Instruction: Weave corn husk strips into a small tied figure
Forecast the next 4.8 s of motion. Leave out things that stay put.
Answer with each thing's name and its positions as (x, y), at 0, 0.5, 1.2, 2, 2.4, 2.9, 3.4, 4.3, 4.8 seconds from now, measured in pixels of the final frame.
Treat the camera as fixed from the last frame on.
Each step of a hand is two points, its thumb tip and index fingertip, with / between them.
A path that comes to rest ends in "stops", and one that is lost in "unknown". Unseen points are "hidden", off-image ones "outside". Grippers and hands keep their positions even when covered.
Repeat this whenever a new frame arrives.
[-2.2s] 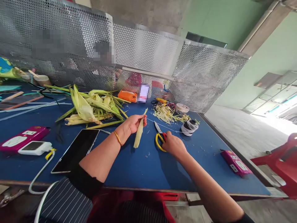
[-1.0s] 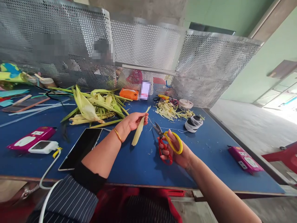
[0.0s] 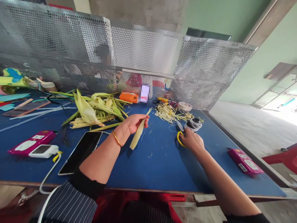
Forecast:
bundle of corn husk strips: (139, 131) (143, 140) (146, 142) (146, 142) (146, 141) (152, 137) (143, 128) (150, 135) (151, 137)
piece of white thread: (145, 131) (153, 131) (158, 131) (163, 126) (165, 123) (165, 130) (156, 126) (164, 131) (165, 131)
left hand: (147, 117)/(148, 117) (154, 124)/(155, 126) (156, 127)/(157, 129) (157, 126)/(160, 129) (159, 128)/(161, 131) (161, 135)/(161, 141) (154, 122)/(155, 126) (161, 137)/(161, 141) (162, 137)/(163, 141)
right hand: (179, 135)/(181, 134) (153, 128)/(151, 128) (160, 126)/(159, 129) (168, 122)/(168, 126) (171, 120)/(171, 124) (166, 123)/(167, 128) (159, 130)/(160, 135) (165, 125)/(166, 129) (166, 124)/(167, 126)

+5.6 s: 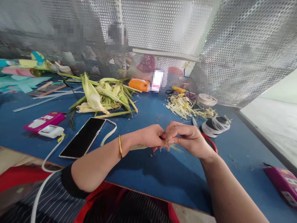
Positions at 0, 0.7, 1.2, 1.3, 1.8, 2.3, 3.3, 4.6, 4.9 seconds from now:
bundle of corn husk strips: (151, 146) (149, 121) (150, 123) (151, 124) (158, 123) (146, 125) (148, 124) (147, 124) (136, 129)
piece of white thread: (165, 139) (165, 120) (163, 124) (163, 125) (171, 124) (161, 132) (161, 131) stops
left hand: (170, 147)/(168, 151) (162, 115)/(164, 119) (162, 119)/(164, 123) (162, 122)/(164, 126) (168, 123)/(169, 127) (162, 125)/(161, 129) (161, 122)/(164, 127) (162, 122)/(161, 126) (154, 127)/(154, 129)
right hand: (168, 140)/(168, 144) (168, 124)/(169, 130) (167, 130)/(164, 135) (168, 130)/(165, 136) (170, 123)/(171, 128) (167, 129)/(163, 134) (167, 128)/(164, 133) (167, 127)/(164, 132) (164, 129)/(163, 132)

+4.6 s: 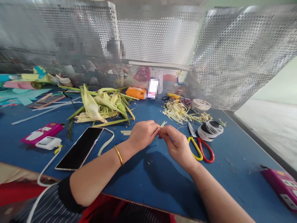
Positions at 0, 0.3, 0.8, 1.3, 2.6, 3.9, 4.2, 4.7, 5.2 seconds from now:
bundle of corn husk strips: (144, 131) (133, 137) (137, 146) (137, 158) (146, 160) (145, 164) (145, 163) stops
piece of white thread: (158, 136) (157, 136) (159, 139) (156, 141) (157, 143) (160, 140) stops
left hand: (158, 129)/(158, 133) (151, 134)/(151, 136) (157, 144)/(154, 145) (152, 143)/(153, 142) (154, 142)/(153, 145) (160, 145)/(160, 145) (160, 142)/(160, 144) (161, 139)/(159, 143) (160, 140)/(161, 142)
right hand: (163, 134)/(160, 139) (160, 136)/(159, 139) (164, 141)/(161, 145) (162, 143)/(159, 148) (165, 150)/(163, 156) (161, 135)/(162, 140) (161, 141)/(161, 143) (163, 140)/(164, 144) (163, 143)/(164, 145)

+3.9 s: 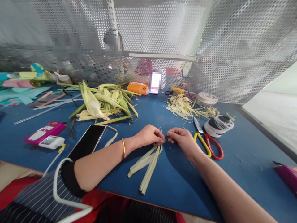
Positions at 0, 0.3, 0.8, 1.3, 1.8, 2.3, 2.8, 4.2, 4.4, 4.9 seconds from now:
bundle of corn husk strips: (151, 161) (150, 160) (150, 159) (150, 158) (150, 159) (150, 159) (151, 158) (151, 156) stops
left hand: (165, 142)/(165, 141) (166, 139)/(165, 141) (166, 136)/(164, 140) (165, 137)/(166, 139) (166, 141)/(165, 142) (166, 140)/(165, 140) (168, 138)/(162, 136) (165, 138)/(162, 136) (162, 137)/(164, 135) (161, 134)/(159, 136)
right hand: (166, 132)/(168, 136) (166, 137)/(166, 139) (168, 137)/(169, 140) (168, 140)/(170, 142) (168, 134)/(164, 132) (166, 135)/(168, 137) (170, 131)/(168, 128) (167, 136)/(163, 131) (168, 136)/(164, 134) (167, 135)/(163, 134)

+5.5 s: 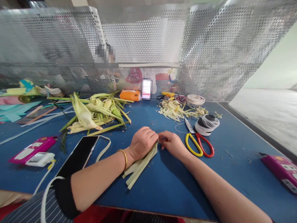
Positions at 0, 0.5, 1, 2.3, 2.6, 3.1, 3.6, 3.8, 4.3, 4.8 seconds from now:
right hand: (160, 141)/(155, 141) (159, 137)/(159, 139) (161, 135)/(162, 139) (160, 136)/(162, 140) (160, 137)/(162, 142) (160, 133)/(163, 138) (157, 134)/(161, 139) (158, 135)/(158, 132) (161, 141)/(157, 140) (160, 140)/(158, 141)

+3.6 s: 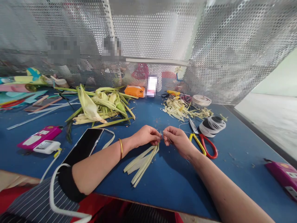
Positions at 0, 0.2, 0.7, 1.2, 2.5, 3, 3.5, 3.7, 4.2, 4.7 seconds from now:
left hand: (163, 140)/(162, 140) (164, 140)/(161, 141) (163, 139)/(160, 138) (164, 137)/(159, 137) (161, 135)/(160, 134) (162, 136)/(159, 134) (156, 136)/(159, 137) (155, 136)/(158, 137) (157, 134)/(159, 137) (158, 134)/(160, 136)
right hand: (162, 131)/(165, 137) (163, 132)/(162, 130) (164, 138)/(160, 137) (163, 138)/(161, 139) (163, 136)/(161, 138) (163, 135)/(161, 134) (163, 139)/(160, 139) (162, 139)/(161, 141) (162, 135)/(160, 134) (163, 134)/(163, 138)

